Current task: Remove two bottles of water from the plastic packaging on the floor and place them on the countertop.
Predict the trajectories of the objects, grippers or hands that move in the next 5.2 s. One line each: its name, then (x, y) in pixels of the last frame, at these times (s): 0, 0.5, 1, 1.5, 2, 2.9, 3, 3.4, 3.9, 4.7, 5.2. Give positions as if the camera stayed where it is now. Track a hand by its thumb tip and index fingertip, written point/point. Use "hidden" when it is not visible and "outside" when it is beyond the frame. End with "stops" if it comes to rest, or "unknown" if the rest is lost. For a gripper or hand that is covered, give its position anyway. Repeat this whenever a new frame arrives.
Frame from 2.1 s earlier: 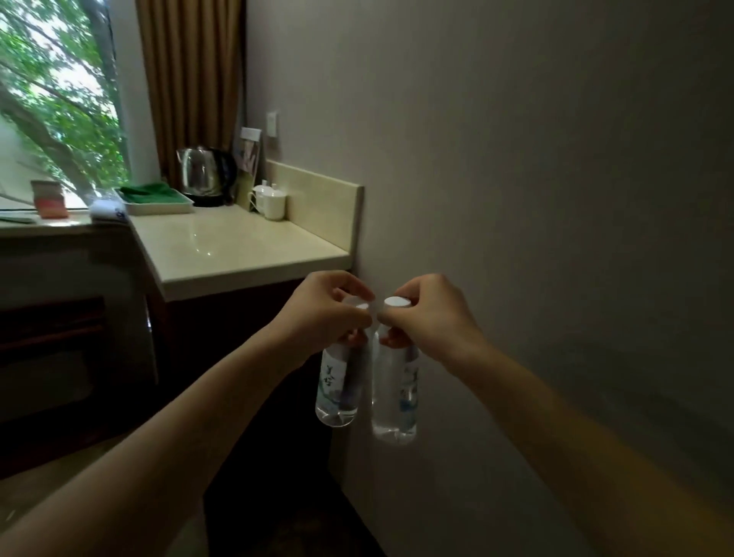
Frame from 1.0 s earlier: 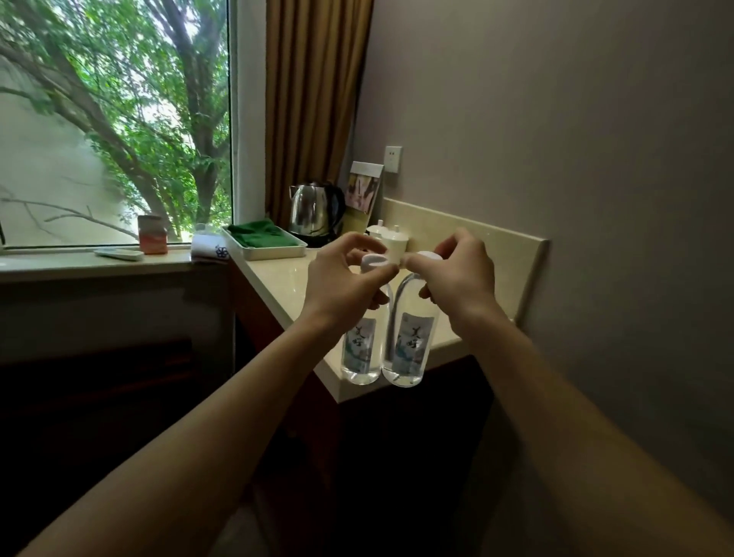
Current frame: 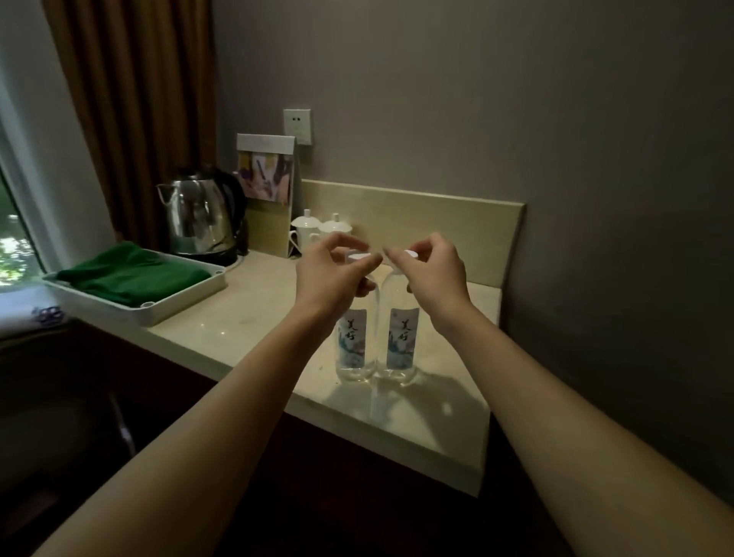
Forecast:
clear water bottle with white cap: (357, 322) (360, 312) (361, 296) (353, 259) (352, 246) (368, 236) stops
clear water bottle with white cap: (401, 319) (397, 316) (391, 297) (377, 259) (372, 246) (381, 234) stops
left hand: (380, 252)/(366, 245) (376, 318)/(353, 275) (372, 335)/(353, 313) (359, 287)/(344, 275) (356, 270)/(343, 257) (363, 253)/(350, 256) (364, 253)/(351, 257) (365, 251)/(353, 259) stops
right hand: (386, 241)/(405, 250) (381, 298)/(412, 276) (371, 310)/(400, 295) (362, 268)/(388, 263) (354, 266)/(381, 264) (373, 259)/(389, 258) (373, 259)/(391, 257) (374, 257)/(393, 255) (375, 257)/(394, 256) (374, 259)/(394, 262) (373, 259)/(393, 262)

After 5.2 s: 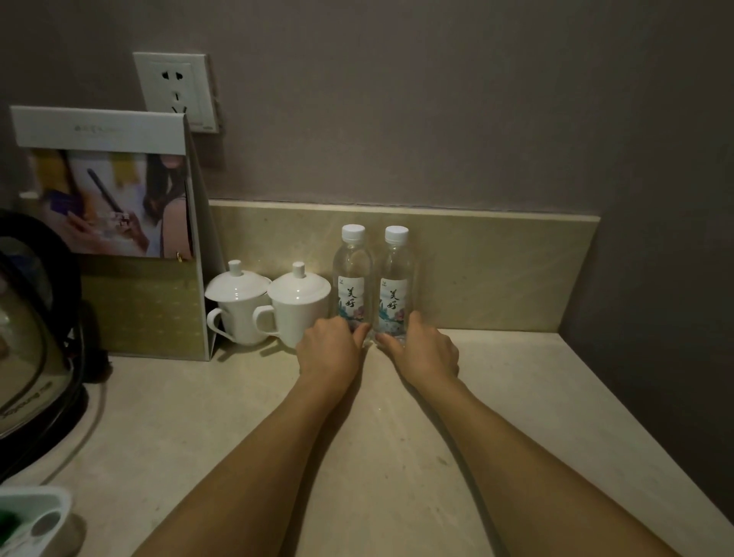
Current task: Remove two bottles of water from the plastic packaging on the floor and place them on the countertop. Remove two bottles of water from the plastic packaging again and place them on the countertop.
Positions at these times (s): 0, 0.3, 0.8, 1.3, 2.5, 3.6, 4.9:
left hand: (365, 320)/(344, 334) (373, 320)/(343, 337) (389, 304)/(362, 322) (497, 298)/(460, 287) outside outside outside
right hand: (378, 331)/(408, 326) (373, 330)/(407, 321) (412, 315)/(436, 300) (502, 306)/(519, 289) outside outside outside

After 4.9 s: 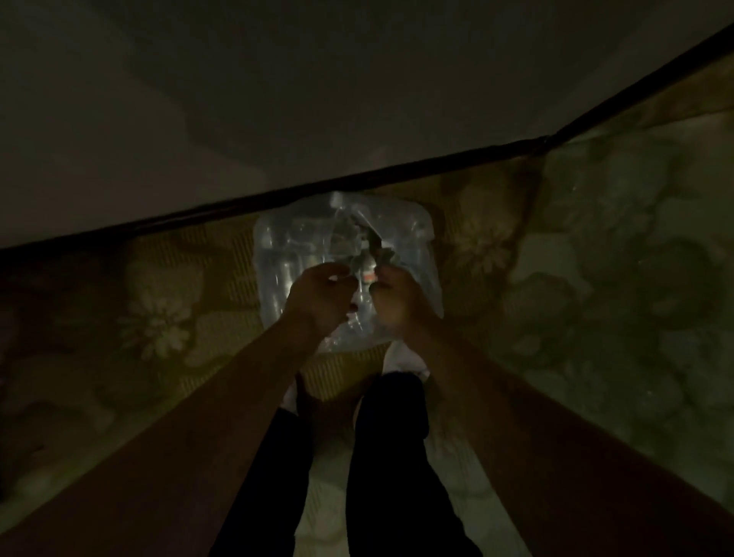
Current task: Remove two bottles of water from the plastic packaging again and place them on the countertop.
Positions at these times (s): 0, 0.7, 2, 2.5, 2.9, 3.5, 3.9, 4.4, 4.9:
clear water bottle with white cap: hidden hidden (364, 256) (360, 291) (361, 330) hidden hidden hidden hidden
clear water bottle with white cap: hidden hidden hidden (390, 260) (408, 321) hidden hidden hidden hidden
left hand: (352, 280)/(351, 275) (365, 246)/(374, 251) (361, 235)/(375, 259) (362, 265)/(372, 287) (386, 320)/(384, 331) unknown
right hand: (373, 288)/(367, 282) (360, 263)/(399, 242) (379, 270)/(382, 247) (370, 273)/(408, 225) (405, 293)/(415, 291) unknown

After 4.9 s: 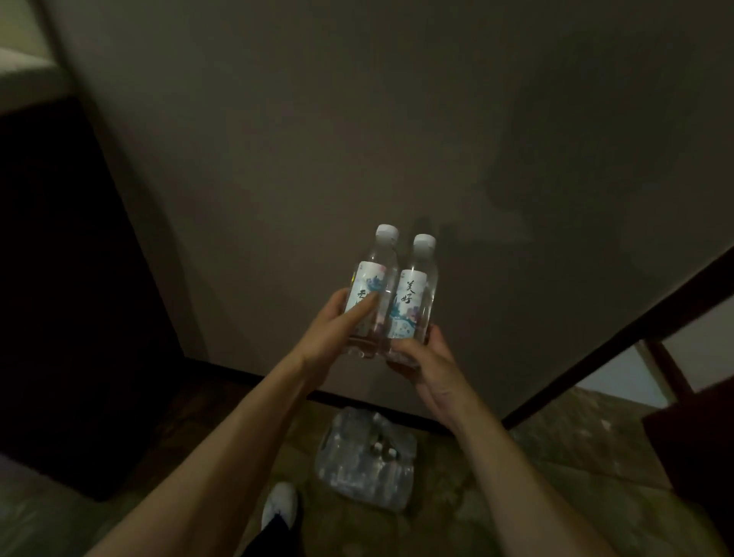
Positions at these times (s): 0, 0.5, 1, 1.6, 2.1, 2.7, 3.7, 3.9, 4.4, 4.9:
clear water bottle with white cap: (372, 291) (283, 163) outside outside outside outside outside outside outside outside
clear water bottle with white cap: (412, 301) (346, 182) (7, 42) outside outside outside outside outside outside outside
left hand: (376, 296)/(373, 293) (287, 188)/(282, 187) outside outside outside outside outside outside outside outside
right hand: (391, 342)/(400, 321) (303, 216)/(315, 197) outside/(19, 80) outside outside outside outside outside outside outside

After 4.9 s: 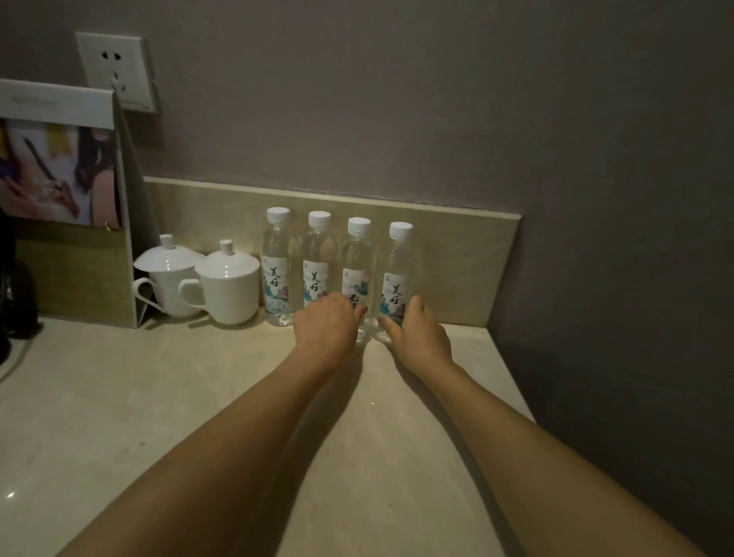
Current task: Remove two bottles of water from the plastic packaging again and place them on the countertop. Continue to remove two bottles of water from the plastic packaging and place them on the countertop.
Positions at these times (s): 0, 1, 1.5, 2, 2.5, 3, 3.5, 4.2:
left hand: (363, 302)/(336, 310) (363, 296)/(340, 312) (365, 308)/(341, 315) (363, 309)/(347, 312) (362, 309)/(346, 315) (374, 305)/(354, 320) (416, 302)/(399, 300) outside
right hand: (381, 315)/(407, 313) (382, 308)/(406, 306) (383, 309)/(406, 305) (383, 309)/(406, 306) (384, 310)/(405, 307) (382, 303)/(410, 294) (430, 315)/(459, 292) outside

